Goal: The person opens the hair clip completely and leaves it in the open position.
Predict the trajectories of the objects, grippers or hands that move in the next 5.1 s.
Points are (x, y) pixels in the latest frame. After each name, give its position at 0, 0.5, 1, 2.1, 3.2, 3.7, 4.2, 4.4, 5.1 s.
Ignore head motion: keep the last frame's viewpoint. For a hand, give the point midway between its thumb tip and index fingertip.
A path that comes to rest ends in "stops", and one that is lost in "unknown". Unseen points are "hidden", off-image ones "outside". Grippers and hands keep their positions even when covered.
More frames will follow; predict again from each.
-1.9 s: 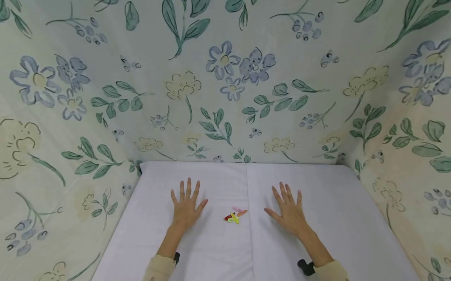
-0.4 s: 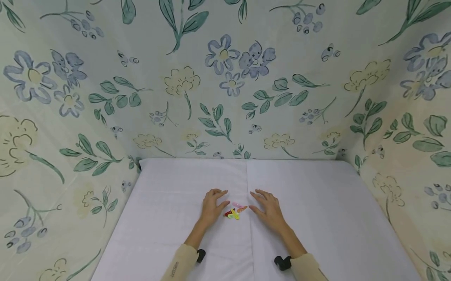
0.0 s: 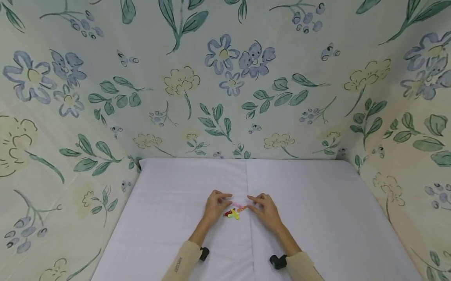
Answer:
pink hair clip: (237, 205) (237, 205) (238, 205) (236, 205) (237, 200) (236, 198) (234, 198) (234, 199) (232, 194)
right hand: (251, 203) (247, 205) (245, 206) (245, 205) (244, 201) (243, 199) (241, 200) (241, 200) (239, 194)

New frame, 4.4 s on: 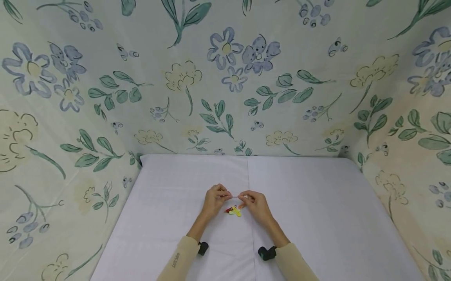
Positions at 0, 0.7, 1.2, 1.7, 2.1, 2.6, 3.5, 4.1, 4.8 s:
pink hair clip: (235, 197) (234, 191) (235, 186) stops
left hand: (235, 197) (233, 192) (233, 187) (233, 183) (233, 182) (234, 182) (233, 182) (229, 191) (235, 202)
right hand: (242, 198) (241, 192) (242, 186) (242, 183) (241, 183) (241, 183) (242, 183) (246, 188) (250, 198)

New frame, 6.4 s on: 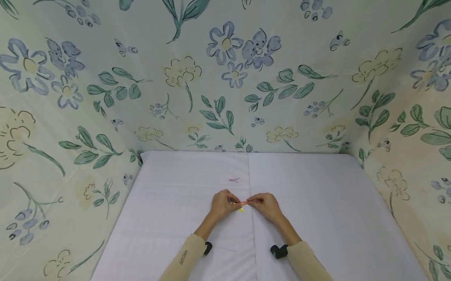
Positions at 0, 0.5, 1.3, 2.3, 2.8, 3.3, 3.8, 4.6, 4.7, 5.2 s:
orange hair clip: (244, 203) (243, 203) (244, 204) (243, 205) (243, 205) (242, 202) (239, 199) (236, 194) stops
left hand: (244, 205) (243, 206) (243, 204) (243, 206) (244, 205) (242, 203) (239, 198) (237, 195) stops
right hand: (252, 202) (252, 203) (251, 204) (250, 204) (250, 206) (250, 204) (247, 202) (244, 197) stops

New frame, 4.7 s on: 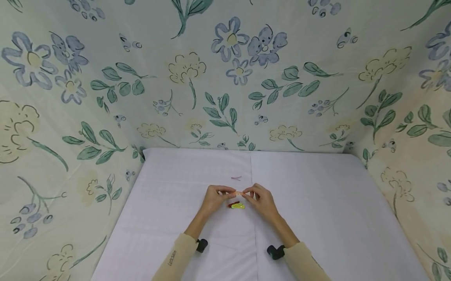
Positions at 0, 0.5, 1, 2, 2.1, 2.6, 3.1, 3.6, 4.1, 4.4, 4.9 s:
orange hair clip: (239, 193) (238, 191) (238, 190) (238, 192) (238, 192) (237, 191) (236, 189) (236, 188) (237, 184) stops
left hand: (239, 193) (238, 193) (238, 192) (238, 192) (238, 192) (238, 191) (235, 189) (235, 188) (236, 183) stops
right hand: (246, 195) (244, 194) (244, 193) (244, 194) (244, 194) (245, 193) (243, 191) (244, 190) (244, 186) stops

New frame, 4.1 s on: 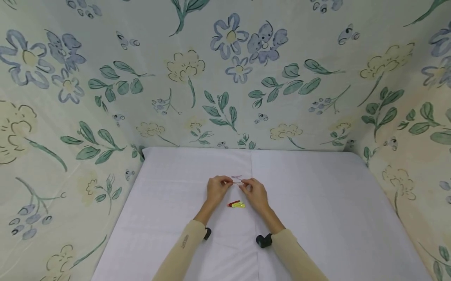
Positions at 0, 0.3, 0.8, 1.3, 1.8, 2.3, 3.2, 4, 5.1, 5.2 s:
left hand: (236, 182) (237, 182) (236, 182) (236, 181) (236, 181) (232, 182) (238, 204) (241, 209) (240, 202) (240, 201)
right hand: (244, 185) (244, 184) (244, 184) (244, 183) (244, 182) (246, 183) (247, 207) (248, 209) (247, 203) (247, 202)

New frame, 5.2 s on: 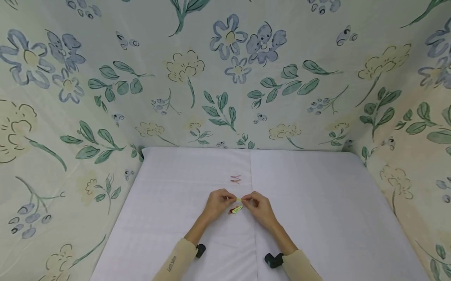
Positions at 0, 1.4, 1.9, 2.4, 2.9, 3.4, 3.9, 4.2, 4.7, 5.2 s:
yellow hair clip: (239, 200) (237, 193) (238, 190) (237, 192) (236, 190) (237, 189) stops
left hand: (239, 201) (236, 194) (238, 191) (237, 191) (236, 190) (237, 188) (237, 190) (236, 190) stops
right hand: (246, 202) (244, 195) (245, 192) (245, 192) (245, 191) (245, 190) (245, 189) (245, 189) stops

